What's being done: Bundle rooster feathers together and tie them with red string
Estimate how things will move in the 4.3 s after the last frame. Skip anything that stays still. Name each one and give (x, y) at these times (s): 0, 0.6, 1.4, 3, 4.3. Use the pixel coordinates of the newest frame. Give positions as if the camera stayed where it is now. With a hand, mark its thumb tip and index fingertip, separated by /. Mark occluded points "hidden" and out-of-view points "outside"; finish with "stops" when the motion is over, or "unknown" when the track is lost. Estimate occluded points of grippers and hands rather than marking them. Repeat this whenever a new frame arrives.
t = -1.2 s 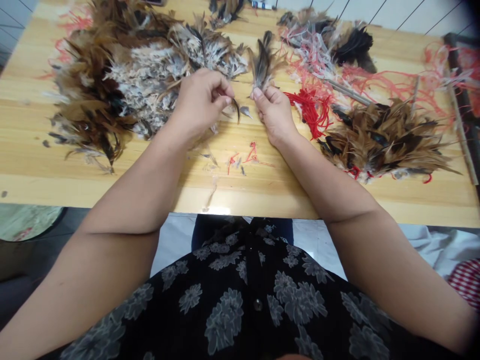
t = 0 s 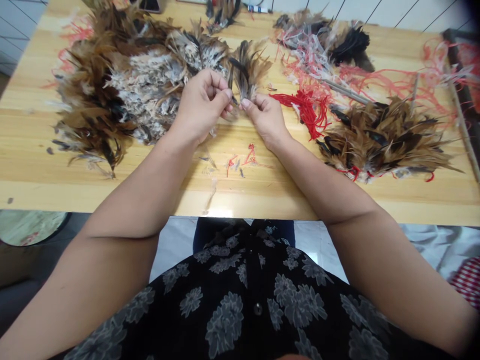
bunch of brown and black rooster feathers: (247, 72) (248, 73) (245, 75) (230, 76) (246, 73)
left hand: (241, 87)/(225, 89) (240, 87)/(239, 94) (242, 96)/(232, 101) unknown
right hand: (226, 93)/(240, 110) (238, 104)/(246, 115) (228, 99)/(239, 114) (232, 109)/(236, 118) (241, 96)/(245, 111)

